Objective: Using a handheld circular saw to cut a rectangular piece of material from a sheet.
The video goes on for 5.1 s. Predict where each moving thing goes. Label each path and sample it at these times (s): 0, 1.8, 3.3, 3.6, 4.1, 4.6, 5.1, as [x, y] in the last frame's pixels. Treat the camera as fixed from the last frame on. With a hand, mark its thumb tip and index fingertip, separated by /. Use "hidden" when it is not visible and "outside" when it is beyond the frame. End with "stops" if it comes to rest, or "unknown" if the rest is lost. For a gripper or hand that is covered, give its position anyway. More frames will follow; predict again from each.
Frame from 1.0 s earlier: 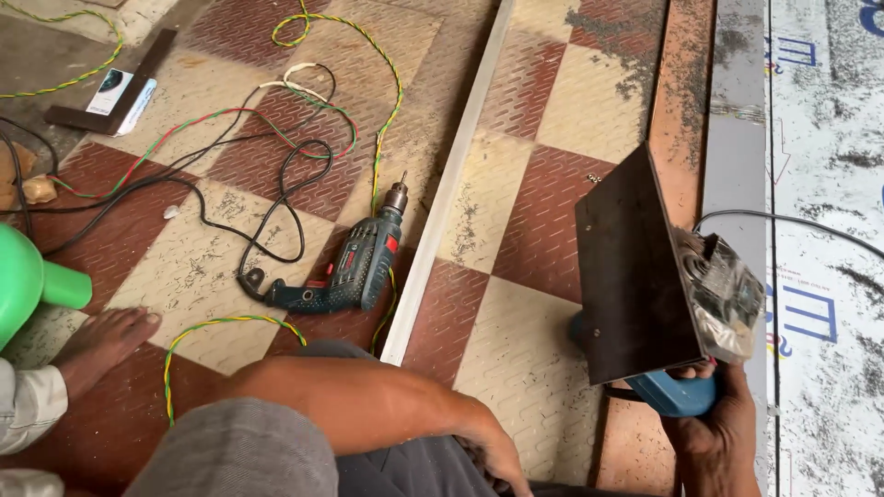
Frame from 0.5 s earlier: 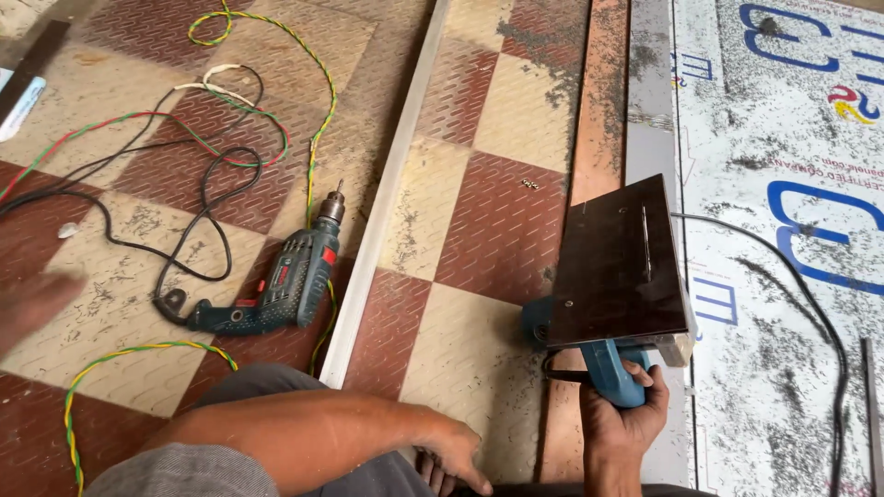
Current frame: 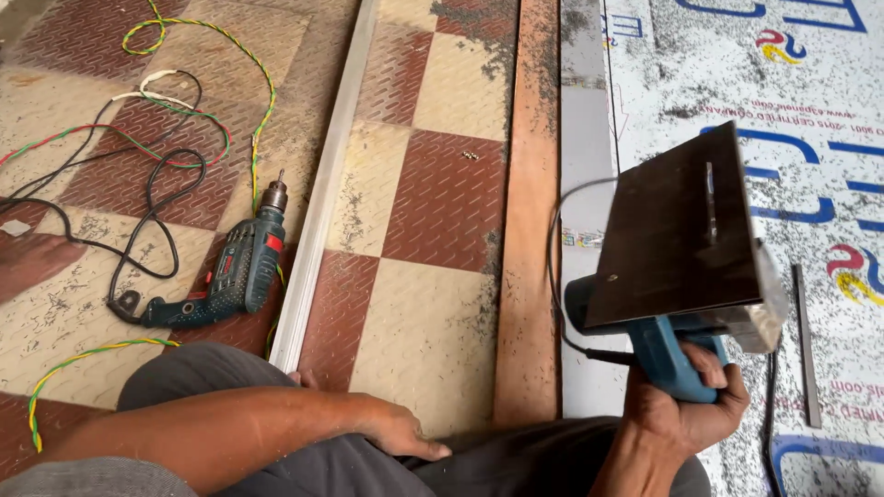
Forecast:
blue handheld circular saw: [677, 269] [684, 311] [473, 308] [485, 298] [486, 286] [499, 294] [495, 265]
left hand: [438, 463]/[396, 457] [387, 393]/[379, 377] [396, 243]/[416, 255] [448, 296]/[431, 248] [448, 262]/[427, 234] [464, 239]/[460, 237] [451, 246]/[443, 228]
right hand: [737, 368]/[722, 387] [742, 350]/[733, 348] [524, 341]/[527, 349] [541, 324]/[533, 334] [576, 429]/[581, 416] outside outside

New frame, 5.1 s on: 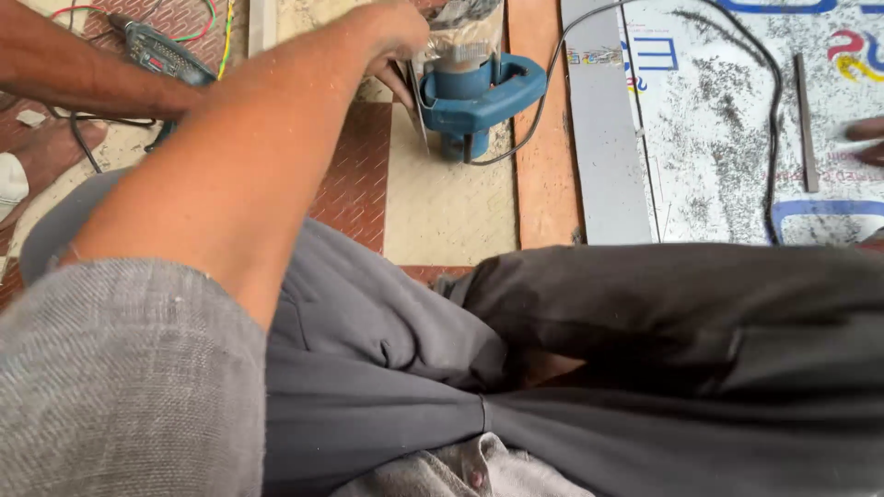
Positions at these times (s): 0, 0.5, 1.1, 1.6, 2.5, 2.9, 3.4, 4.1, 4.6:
blue handheld circular saw: [467, 72] [455, 86] [426, 131] [442, 132] [448, 127] [452, 132] [485, 145] [449, 137] [405, 148]
left hand: [418, 47]/[407, 39] [386, 55]/[391, 74] [364, 108]/[339, 92] [372, 117]/[350, 93] [385, 106]/[345, 58] [400, 123]/[354, 74] [432, 169]/[395, 107] [383, 94]/[372, 115] [330, 146]/[326, 153]
right hand: [778, 203]/[718, 195] [342, 284]/[340, 279] [332, 334]/[314, 318] [386, 380]/[348, 333] [483, 263]/[466, 235] [547, 228]/[540, 210] [531, 173]/[563, 156] [495, 164]/[495, 171] [421, 145]/[428, 145]

